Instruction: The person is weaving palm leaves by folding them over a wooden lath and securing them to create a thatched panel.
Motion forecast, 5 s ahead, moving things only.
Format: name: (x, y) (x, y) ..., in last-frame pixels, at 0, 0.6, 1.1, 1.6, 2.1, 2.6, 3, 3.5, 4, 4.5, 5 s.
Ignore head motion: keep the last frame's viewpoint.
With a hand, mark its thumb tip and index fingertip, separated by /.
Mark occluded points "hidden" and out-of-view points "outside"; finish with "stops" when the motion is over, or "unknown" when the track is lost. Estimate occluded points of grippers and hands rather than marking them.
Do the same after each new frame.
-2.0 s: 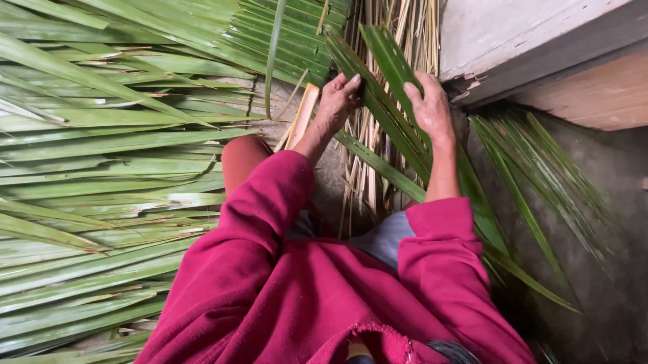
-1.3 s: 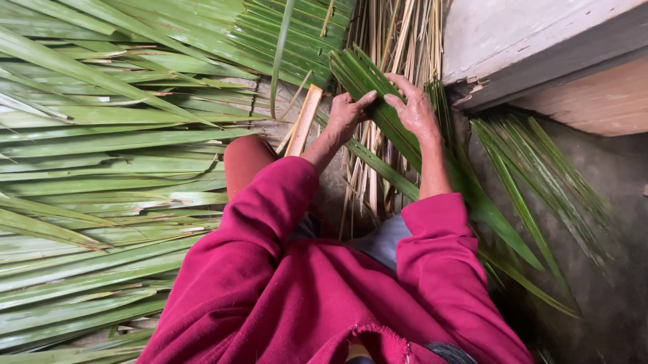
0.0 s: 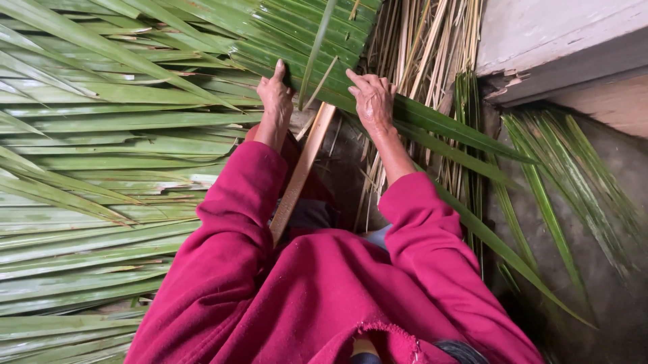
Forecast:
pair of green palm leaves: (349, 96) (346, 99) (342, 100) (338, 99) (341, 97) (353, 95) (356, 93) (347, 78) stops
left hand: (279, 64)/(278, 74) (312, 82)/(308, 95) (308, 77)/(305, 89) (312, 79)/(304, 87) (321, 77)/(316, 82) (320, 80)/(315, 84) (321, 73)/(316, 79) (321, 63)/(316, 67) stops
right hand: (354, 88)/(350, 70) (350, 88)/(342, 73) (348, 90)/(337, 75) (346, 94)/(343, 81) (353, 99)/(363, 95) (359, 56)/(366, 64) (362, 53)/(368, 57) (357, 83)/(371, 79) (353, 87)/(377, 84) (352, 91)/(369, 87) (353, 90)/(362, 90)

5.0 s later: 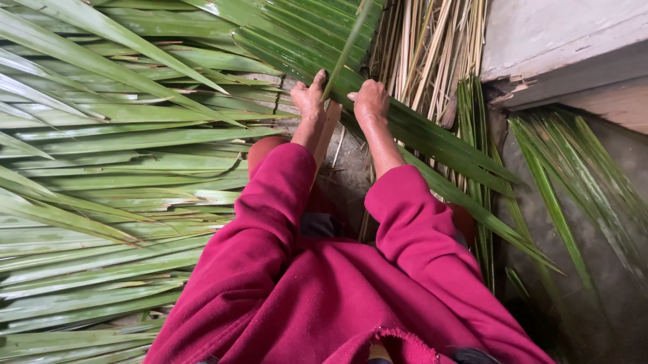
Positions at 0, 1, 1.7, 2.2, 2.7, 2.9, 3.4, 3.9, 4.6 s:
pair of green palm leaves: (344, 89) (343, 91) (338, 89) (336, 88) (313, 71) (309, 69) (304, 70) (298, 62) (275, 52)
left hand: (321, 75)/(315, 79) (324, 75)/(317, 79) (320, 80)/(315, 85) (318, 76)/(310, 86) (320, 67)/(314, 79) (319, 69)/(312, 80) (320, 79)/(317, 90) (314, 73)/(309, 79) (296, 49)/(294, 58)
right hand: (351, 98)/(360, 97) (345, 89)/(358, 91) (343, 80)/(359, 83) (350, 80)/(359, 85) (348, 76)/(359, 80) (345, 73)/(358, 79) (342, 70)/(354, 76) (336, 69)/(349, 75) (336, 73)/(352, 86)

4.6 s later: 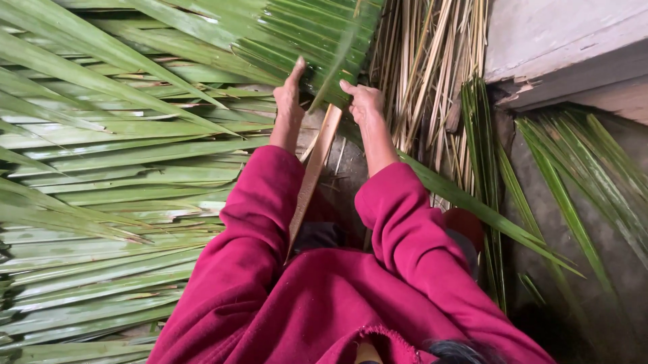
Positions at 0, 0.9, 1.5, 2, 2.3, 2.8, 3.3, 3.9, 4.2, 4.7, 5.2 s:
pair of green palm leaves: (283, 66) (273, 66) (274, 67) (268, 85) (268, 86) (270, 70) (271, 66) (273, 65) (273, 61) (275, 59) (278, 67)
left hand: (304, 63)/(302, 70) (283, 56)/(296, 69) (290, 60)/(291, 67) (286, 74)/(286, 92) (291, 70)/(291, 92) (285, 63)/(291, 73) (290, 58)/(296, 70) (286, 56)/(290, 64) (291, 51)/(287, 75) (291, 52)/(287, 77) (333, 75)/(332, 94)
right hand: (344, 83)/(360, 94) (342, 86)/(351, 89) (344, 87)/(353, 90) (356, 88)/(359, 85) (357, 87)/(360, 83) (359, 86)/(363, 83) (363, 81)/(367, 78) (362, 80)/(360, 81) (354, 68)/(369, 77) (349, 69)/(352, 65) (348, 67)/(352, 63)

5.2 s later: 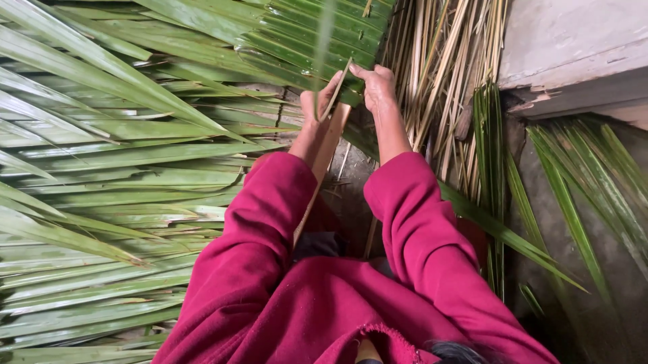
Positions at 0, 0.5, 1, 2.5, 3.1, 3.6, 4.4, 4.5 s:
thin green stitching strip: (323, 42) (323, 42) (323, 42) (455, 42) (554, 162) (467, 204) (502, 212) (517, 230)
thatch panel on wooden lath: (334, 40) (335, 43) (338, 44) (348, 34) (346, 31) stops
left hand: (339, 76)/(336, 95) (332, 73)/(330, 90) (337, 74)/(332, 97) (344, 76)/(342, 97) (344, 72)/(343, 83) (345, 71)/(344, 87) (345, 69)/(344, 79) (345, 69)/(343, 76)
right hand: (354, 69)/(357, 65) (356, 72)/(357, 72) (361, 77)/(382, 76) (383, 15)/(385, 8) (384, 41)/(383, 42) (375, 54)/(377, 51) stops

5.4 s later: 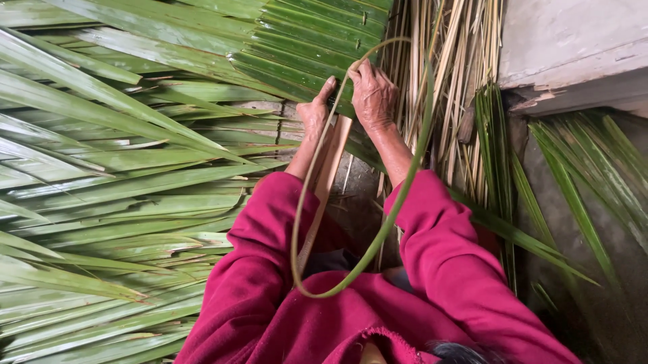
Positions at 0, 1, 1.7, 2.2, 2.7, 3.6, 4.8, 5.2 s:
thin green stitching strip: (390, 222) (360, 179) (313, 130) (378, 97) (373, 89) (326, 84) (326, 165) (302, 87)
left hand: (332, 83)/(332, 92) (331, 76)/(323, 84) (326, 71)/(321, 82) (325, 70)/(321, 83) (330, 68)/(324, 82) (327, 75)/(323, 90) (320, 85)/(320, 94) (324, 87)/(321, 103)
right hand: (354, 69)/(356, 68) (353, 91)/(356, 73) (335, 130)/(338, 125) (360, 94)/(364, 89) (340, 95)/(345, 87) (342, 98)/(346, 86) (348, 84)/(349, 83) (378, 90)/(376, 85)

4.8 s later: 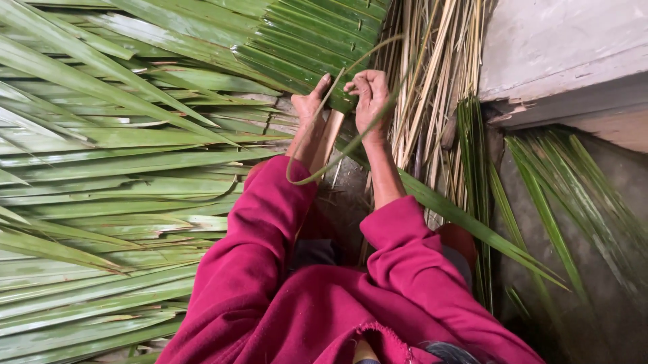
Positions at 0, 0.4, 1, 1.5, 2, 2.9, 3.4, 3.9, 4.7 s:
thin green stitching strip: (354, 144) (358, 49) (360, 84) (350, 58) (346, 45) (346, 45) (346, 45) (325, 53) (332, 55)
left hand: (325, 78)/(324, 88) (329, 81)/(324, 97) (328, 83)/(328, 97) (328, 84)/(327, 94) (329, 75)/(322, 80) (319, 101)/(331, 60) (327, 88)/(333, 59) stops
right hand: (356, 78)/(357, 77) (388, 86)/(385, 80) (373, 54)/(369, 51) (350, 56)/(351, 55) (359, 76)/(361, 89) (341, 76)/(347, 89) (343, 79)/(353, 87) (341, 79)/(352, 64) (337, 86)/(343, 84)

